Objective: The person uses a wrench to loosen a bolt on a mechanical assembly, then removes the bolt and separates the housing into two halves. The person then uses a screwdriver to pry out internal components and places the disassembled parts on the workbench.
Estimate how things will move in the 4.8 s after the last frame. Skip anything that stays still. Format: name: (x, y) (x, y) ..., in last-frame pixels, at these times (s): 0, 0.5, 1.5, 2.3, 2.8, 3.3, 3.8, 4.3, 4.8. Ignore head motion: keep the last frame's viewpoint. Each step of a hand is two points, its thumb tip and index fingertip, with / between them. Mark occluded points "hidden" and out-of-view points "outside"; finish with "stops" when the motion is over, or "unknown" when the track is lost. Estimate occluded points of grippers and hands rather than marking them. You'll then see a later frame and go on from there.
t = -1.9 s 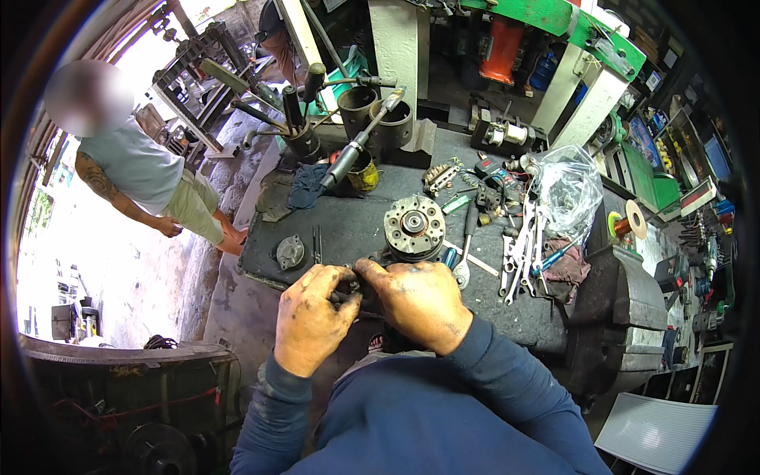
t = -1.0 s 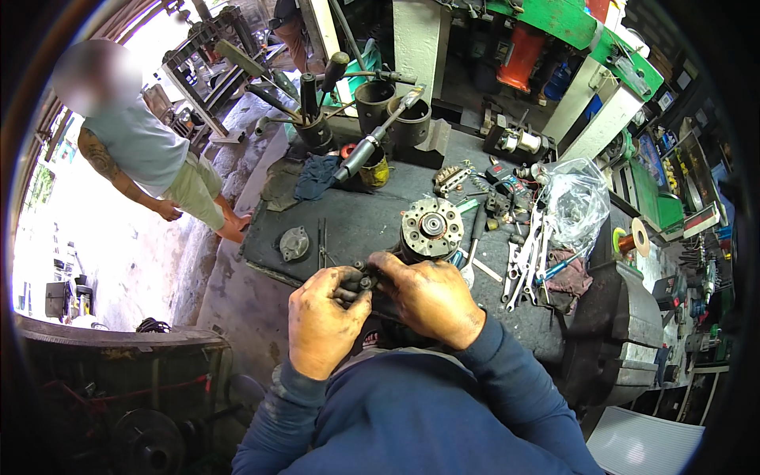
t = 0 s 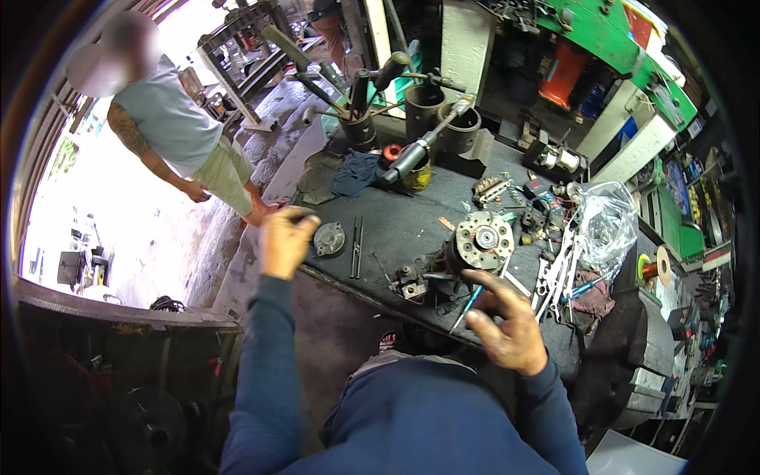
black cylindrical motor casing with silver brush plate: (479, 245) (479, 245) (520, 211) (548, 236) (553, 253) (553, 284) (536, 301) (529, 320) (515, 326)
starter drive housing with solenoid: (427, 280) (427, 280) (441, 268) (443, 262) (429, 274) stops
left hand: (318, 225)/(313, 219) (355, 255)/(351, 233) (438, 267)/(419, 250) (431, 265)/(415, 254) (429, 285)/(406, 259) (422, 324)/(384, 247) (387, 333)/(351, 271) (421, 355)/(411, 334) (504, 297)/(520, 314)
right hand: (468, 314)/(468, 275) (500, 323)/(508, 305) (480, 251)/(510, 185) (532, 238)/(539, 219) (533, 266)/(542, 245) (518, 310)/(551, 271) (543, 302)/(530, 285) (532, 328)/(524, 301) (542, 332)/(513, 322)

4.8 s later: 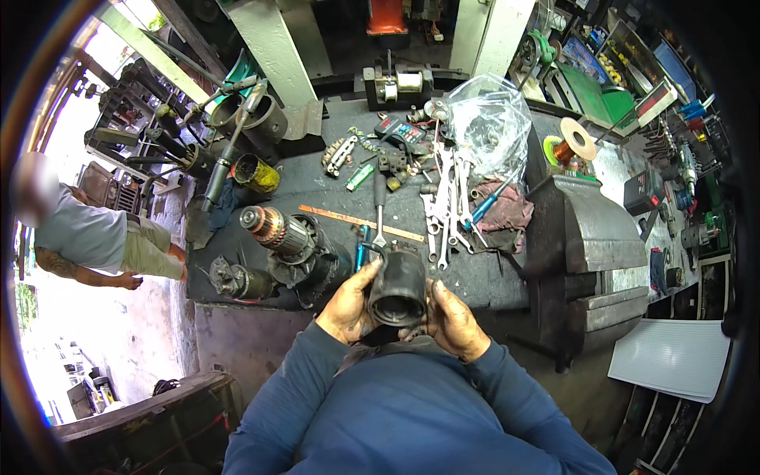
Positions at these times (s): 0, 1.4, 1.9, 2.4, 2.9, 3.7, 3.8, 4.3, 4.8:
black cylindrical motor casing with silver brush plate: (399, 285) (342, 323) (308, 353) (284, 353) (176, 274) (180, 262) (181, 262) stops
left hand: (374, 260)/(406, 268) (309, 323)/(357, 325) (283, 348)/(330, 343) (253, 363)/(275, 342) (199, 274)/(161, 262) (198, 264)/(175, 248) (194, 261)/(181, 244) (176, 242)/(188, 249) (188, 255)/(191, 247)
right hand: (433, 280)/(401, 280) (367, 300)/(357, 335) (320, 332)/(336, 359) (317, 357)/(311, 336) (413, 312)/(415, 300) (445, 357)/(454, 352) (448, 355)/(455, 351) (443, 359)/(449, 357) (441, 359)/(446, 359)

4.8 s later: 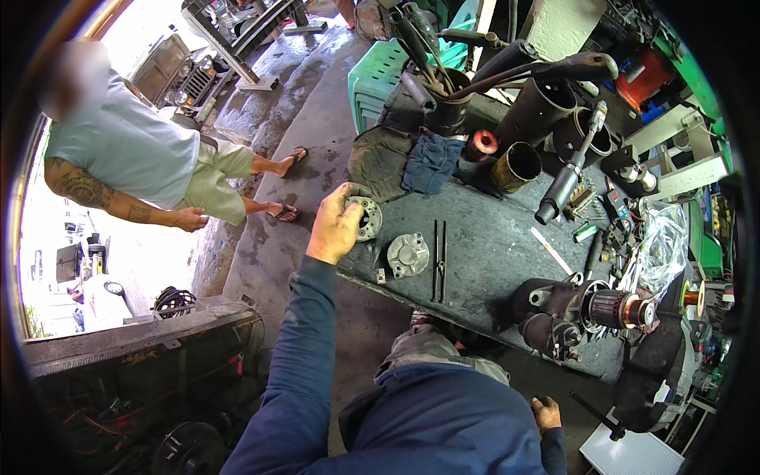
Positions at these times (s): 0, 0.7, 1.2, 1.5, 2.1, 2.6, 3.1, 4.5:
left hand: (359, 206)/(366, 197) (334, 232)/(334, 224) (335, 226)/(337, 223) (329, 230)/(333, 223) (328, 217)/(329, 216) (329, 221)/(330, 218) (328, 227)/(330, 220) (547, 346)/(538, 306)
right hand: (534, 399)/(534, 399) (529, 399)/(529, 399) (531, 393)/(531, 393) (528, 396)/(529, 395) (544, 388)/(544, 388) (546, 384)/(546, 385) (544, 384)/(546, 383) (542, 392)/(545, 394)

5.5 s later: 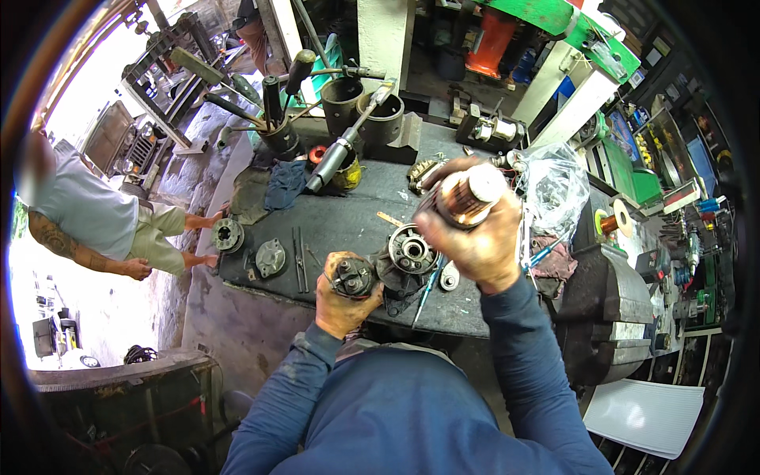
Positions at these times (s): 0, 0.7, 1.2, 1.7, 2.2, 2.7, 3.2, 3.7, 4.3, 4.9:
copper-wound armature: (465, 199) (439, 244) (259, 248) (291, 205) (276, 220) (275, 231) stops
starter drive housing with solenoid: (386, 264) (387, 267) (387, 267) (387, 267) (387, 267) (387, 267) (387, 267) (382, 247) (337, 262) (352, 274)
wide steel pipe sleeve: (393, 281) (393, 281) (393, 281) (393, 281) (393, 281) (393, 281) (393, 281) (393, 281) (401, 274) (422, 212)
left hand: (383, 288)/(359, 261) (213, 248)/(257, 219) (268, 227)/(268, 226) (292, 217)/(297, 195) (284, 222)/(288, 195) (376, 310)/(341, 266) (358, 310)/(358, 266) (350, 234)/(349, 231) (291, 262)/(306, 261) (305, 263)/(326, 261)
right hand: (419, 223)/(439, 180) (450, 194)/(419, 204) (460, 235)/(442, 204) (500, 353)/(505, 347) (491, 346)/(497, 340) (462, 313)/(471, 304) (448, 311)/(456, 301) (452, 324)/(459, 314) (407, 275)/(427, 263) (431, 219)/(433, 218)

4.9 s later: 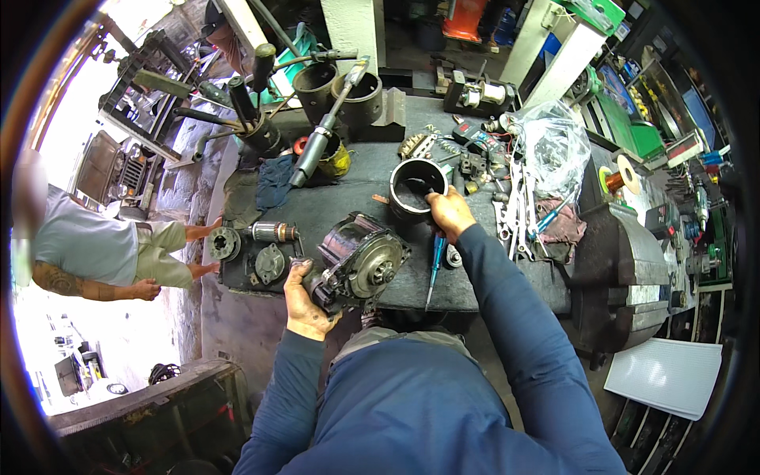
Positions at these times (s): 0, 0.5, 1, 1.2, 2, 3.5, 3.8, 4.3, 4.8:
starter drive housing with solenoid: (353, 264) (367, 257) (372, 265) (374, 265) (378, 262) (383, 261) (384, 264) (386, 257) (381, 255)
blue-handled screwdriver: (436, 261) (436, 261) (436, 261) (436, 261) (436, 261) (360, 330) (363, 326) (372, 327) (388, 323)
left hand: (304, 260)/(325, 255) (331, 250)/(334, 250) (340, 273)/(336, 268) (347, 293)/(332, 264) (363, 297)/(350, 253) (373, 292)/(360, 254) (371, 296)/(360, 257) (375, 292)/(362, 253) (370, 289)/(355, 248)
right hand: (428, 195)/(430, 194) (483, 275)/(481, 274) (484, 303)/(483, 301) (483, 299)/(482, 296) (440, 247)/(429, 238) (386, 345)/(382, 348) (385, 356)/(385, 351) (388, 355)/(385, 346) (397, 342)/(394, 338)

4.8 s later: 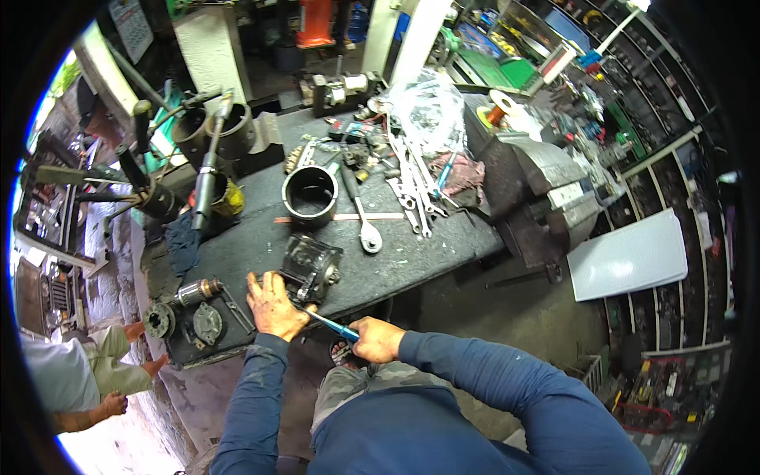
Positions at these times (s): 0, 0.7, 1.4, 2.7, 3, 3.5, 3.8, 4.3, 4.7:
blue-handled screwdriver: (336, 328) (340, 322) (338, 315) (347, 331) (350, 325) (349, 333) stops
left hand: (308, 309)/(277, 276) (312, 304)/(280, 274) (311, 304)/(281, 274) (331, 306)/(334, 310) (328, 304)/(332, 306) stops
right hand: (357, 346)/(352, 344) (363, 333)/(362, 318) (365, 329)/(353, 308) (387, 324)/(379, 312) (399, 313)/(387, 314) (401, 315)/(384, 321) (405, 314)/(385, 329) (406, 312)/(386, 317) (409, 311)/(387, 320)

